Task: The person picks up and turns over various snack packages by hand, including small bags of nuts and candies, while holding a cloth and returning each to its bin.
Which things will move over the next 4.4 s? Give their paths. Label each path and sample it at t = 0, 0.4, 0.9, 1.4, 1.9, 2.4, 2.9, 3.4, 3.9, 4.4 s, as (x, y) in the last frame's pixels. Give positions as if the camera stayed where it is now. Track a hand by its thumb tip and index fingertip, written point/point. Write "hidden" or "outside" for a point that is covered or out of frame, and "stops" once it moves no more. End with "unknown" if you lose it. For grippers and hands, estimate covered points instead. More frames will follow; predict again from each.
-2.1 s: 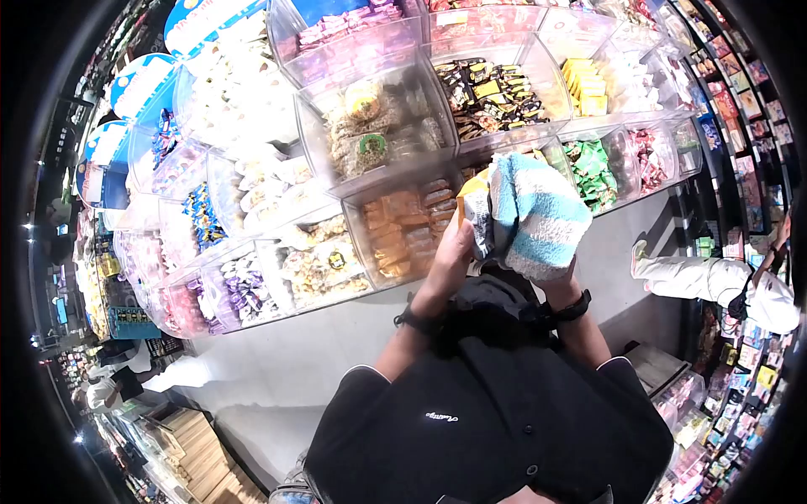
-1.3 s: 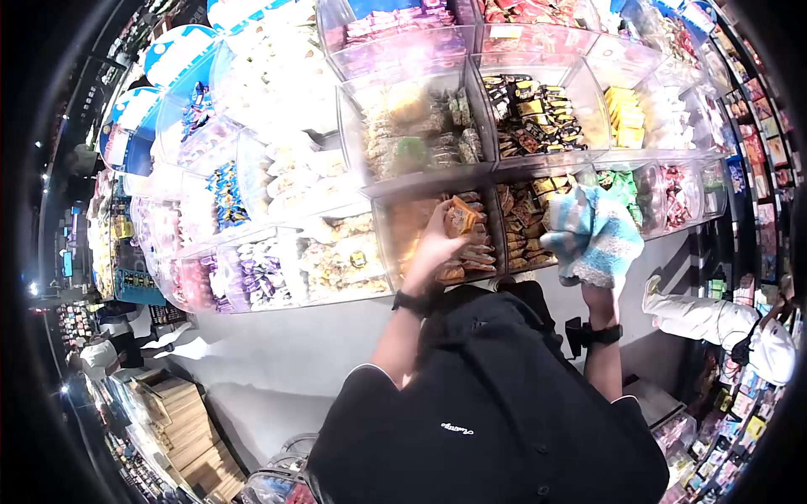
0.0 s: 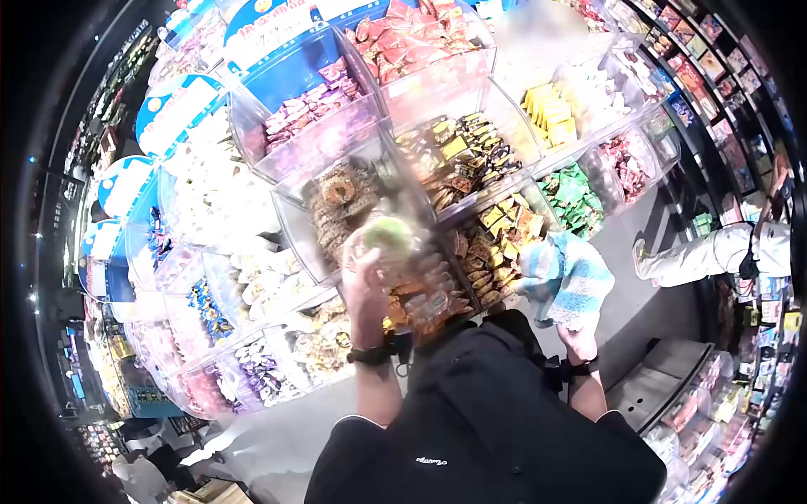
blue and white striped cloth: (565, 280) (520, 279) (505, 294) (573, 268) (593, 276) (603, 234) (634, 195) (633, 184) (635, 182) (643, 179)
clear snack packet with green label: (387, 242) (457, 278) (413, 258) (376, 241) (364, 201) hidden hidden hidden hidden hidden
left hand: (375, 252)/(370, 234) (455, 279)/(456, 248) (463, 286)/(464, 254) (362, 250)/(359, 236) (351, 227)/(342, 219) (446, 240)/(438, 224) (512, 244)/(501, 232) (532, 229)/(512, 219) (520, 230)/(496, 223) (549, 224)/(521, 213)
right hand: (564, 310)/(569, 288) (541, 299)/(519, 266) (530, 307)/(501, 279) (576, 293)/(573, 278) (603, 292)/(598, 280) (617, 248)/(613, 237) (641, 212)/(634, 200) (650, 197)/(641, 187) (656, 193)/(643, 181) (664, 184)/(649, 172)

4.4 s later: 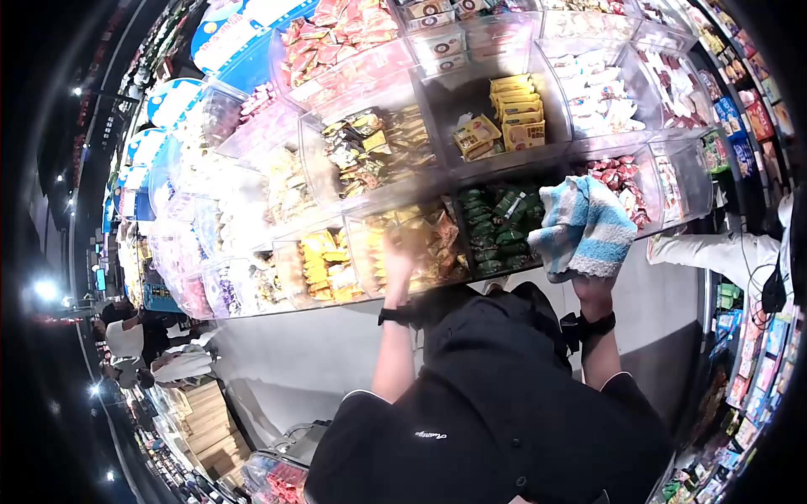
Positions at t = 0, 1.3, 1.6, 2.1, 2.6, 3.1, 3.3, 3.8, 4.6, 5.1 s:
blue and white striped cloth: (584, 228) (553, 216) (561, 214) (555, 223) (549, 224) (539, 225) (533, 233) (473, 247) (436, 280) (499, 264)
small yellow-brown snack packet: (406, 236) (504, 225) (499, 209) (509, 216) (508, 219) (492, 224) (481, 224) (434, 256) hidden hidden
left hand: (422, 244)/(402, 224) (509, 232)/(506, 195) (500, 227)/(494, 194) (516, 234)/(508, 192) (510, 239)/(507, 197) (492, 248)/(490, 213) (479, 251)/(479, 217) (440, 276)/(443, 263) (407, 310)/(407, 307) (395, 256)/(387, 250)
right hand: (614, 247)/(600, 221) (524, 260)/(548, 218) (559, 244)/(565, 207) (539, 257)/(550, 218) (565, 246)/(539, 222) (519, 268)/(531, 232) (515, 275)/(522, 244) (492, 261)/(468, 245) (443, 282)/(436, 268) (528, 279)/(510, 260)

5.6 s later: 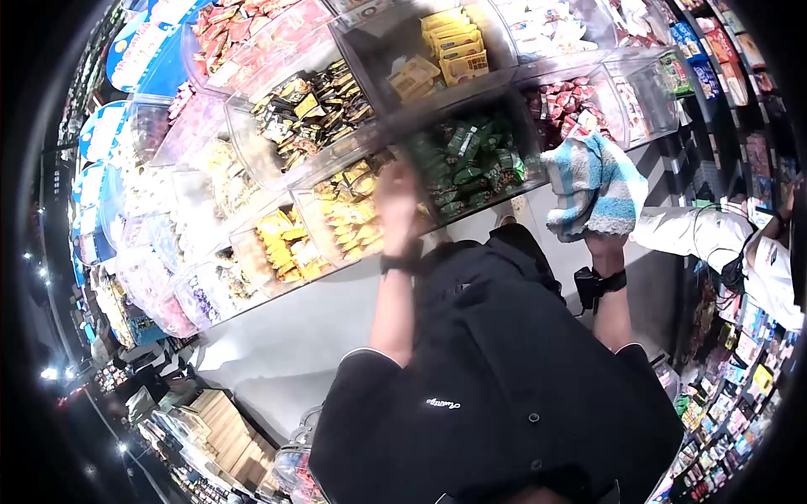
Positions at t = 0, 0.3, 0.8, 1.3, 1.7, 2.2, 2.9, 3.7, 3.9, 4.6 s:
blue and white striped cloth: (594, 188) (607, 188) (621, 159) (599, 182) (571, 161) (560, 152) (557, 115) (587, 132) (569, 150) (548, 142)
green nut packet: hidden (471, 148) (507, 129) (536, 161) (537, 158) (505, 133) (500, 127) (512, 151) (512, 140) (511, 129)
left hand: (411, 171)/(408, 165) (482, 154)/(459, 128) (511, 142)/(504, 127) (548, 168)/(541, 146) (550, 163)/(533, 138) (512, 141)/(507, 127) (493, 132)/(502, 118) (502, 151)/(485, 124) (509, 152)/(485, 119) (524, 138)/(498, 104)
right hand: (622, 206)/(605, 182) (630, 208)/(616, 188) (623, 182)/(626, 159) (633, 207)/(588, 177) (590, 182)/(563, 165) (581, 172)/(554, 143) (550, 166)/(557, 128) (576, 169)/(580, 136) (559, 181)/(559, 136) (580, 152)/(551, 130)

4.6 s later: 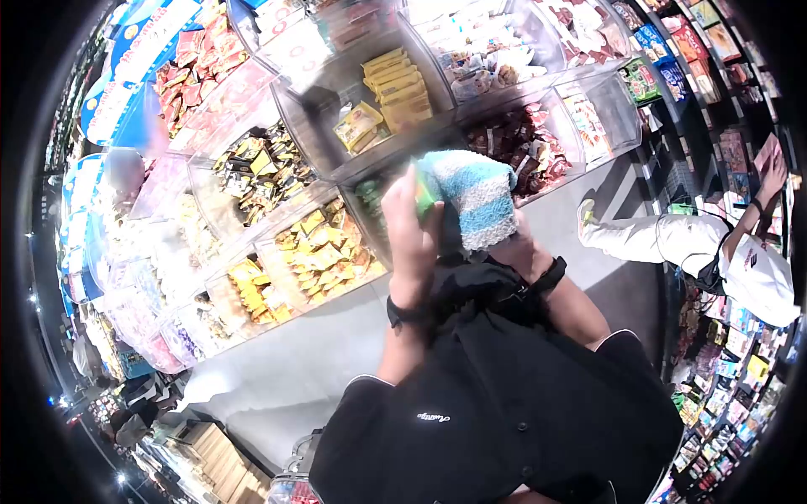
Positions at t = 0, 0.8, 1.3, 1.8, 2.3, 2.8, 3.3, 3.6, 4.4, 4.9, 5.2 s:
blue and white striped cloth: (470, 198) (627, 166) (617, 161) (596, 169) (588, 163) (586, 151) (625, 154) (633, 160) (636, 156) (643, 150) (636, 149)
dark red candy packet: hidden (502, 141) (508, 140) (562, 162) (564, 167) (576, 152) (521, 141) hidden hidden hidden hidden
white snack bag with nut picture: (509, 70) (509, 70) (509, 70) (509, 70) (509, 70) (509, 70) (509, 70) (509, 70) (538, 81) (599, 108) (631, 122)
left hand: (441, 201)/(412, 168) (503, 152)/(488, 134) (510, 145)/(499, 128) (559, 166)/(555, 147) (567, 162)/(549, 146) (586, 155)/(563, 131) (532, 149)/(521, 127) (526, 89)/(515, 78) (531, 84)/(522, 75) (588, 118)/(596, 95) (654, 144)/(622, 102)
right hand: (503, 205)/(475, 184) (653, 187)/(641, 167) (630, 184)/(626, 165) (620, 193)/(591, 170) (608, 178)/(581, 158) (595, 181)/(587, 159) (654, 170)/(634, 155) (661, 175)/(641, 159) (653, 175)/(641, 157) (665, 164)/(642, 146) (647, 174)/(630, 152)

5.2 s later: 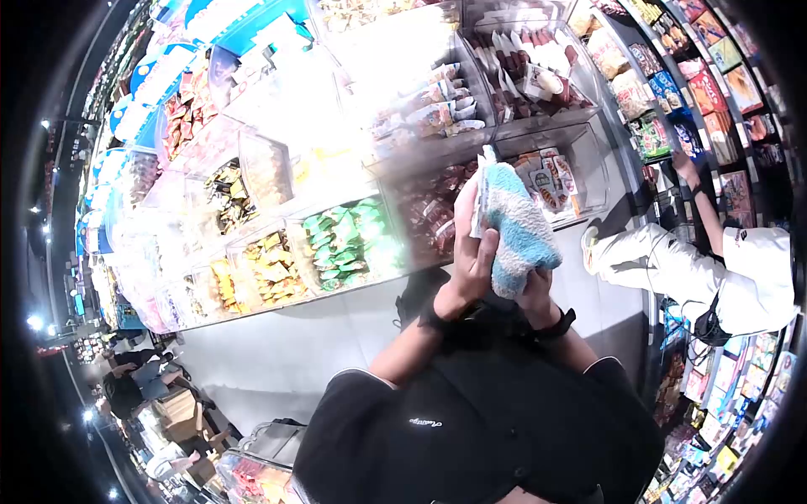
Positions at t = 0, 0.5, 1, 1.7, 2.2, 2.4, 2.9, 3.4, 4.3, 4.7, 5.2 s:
blue and white striped cloth: (517, 227) (531, 221) hidden hidden hidden hidden (498, 217) (531, 226) (529, 255) (525, 242) (584, 220)
white snack bag with nut picture: (480, 199) (476, 201) (471, 205) (477, 216) (468, 216) (487, 221) (457, 201) (404, 141) (433, 142) stops
left hand: (493, 229)/(473, 175) (482, 224)/(460, 177) (468, 221)/(476, 192) (459, 221)/(489, 195) (452, 210)/(489, 185) (489, 217)/(496, 183) (421, 192)/(423, 166) (357, 136)/(344, 122) (373, 201)/(374, 194) (364, 226)/(361, 217) (413, 209)/(412, 202)
right hand: (521, 258)/(510, 230) (533, 247)/(529, 224) unknown

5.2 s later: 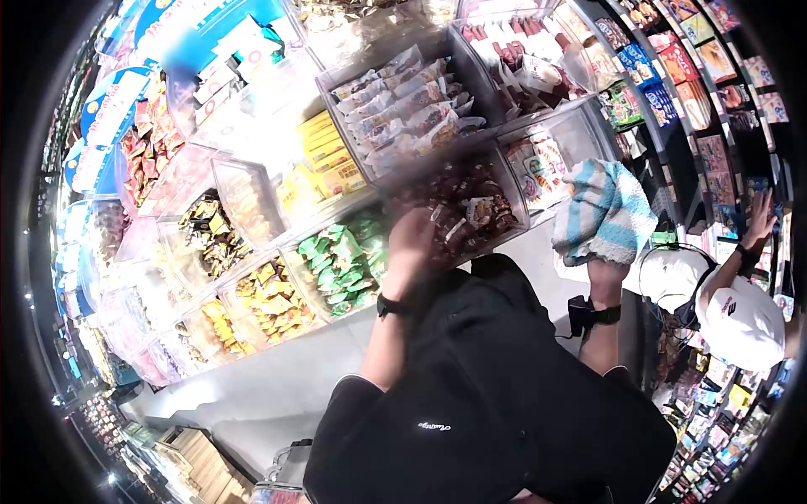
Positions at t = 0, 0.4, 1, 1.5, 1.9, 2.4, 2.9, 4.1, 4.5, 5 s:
blue and white striped cloth: (603, 213) (618, 181) (610, 169) (603, 163) (599, 176) (526, 226) (524, 202) (511, 210) (497, 256) (466, 273)
dark red candy packet: hidden hidden hidden (444, 215) (460, 202) (496, 246) (488, 219) hidden hidden hidden
green nut packet: hidden hidden hidden hidden hidden hidden hidden hidden (350, 253) (318, 288)
left hand: (432, 222)/(428, 214) (472, 223)/(462, 207) (452, 223)/(426, 205) (442, 207)/(432, 196) (452, 211)/(457, 196) (481, 204)/(505, 188) (500, 218)/(485, 200) (351, 265)/(334, 251) (355, 260)/(342, 242) (310, 296)/(323, 277)
right hand: (634, 247)/(622, 217) (648, 199)/(629, 179) (643, 182)/(622, 164) (636, 180)/(617, 163) (600, 192)/(607, 165) (565, 237)/(531, 210) (554, 205)/(524, 192) (552, 222)/(530, 199) (533, 270)/(520, 241) (488, 296)/(482, 259)

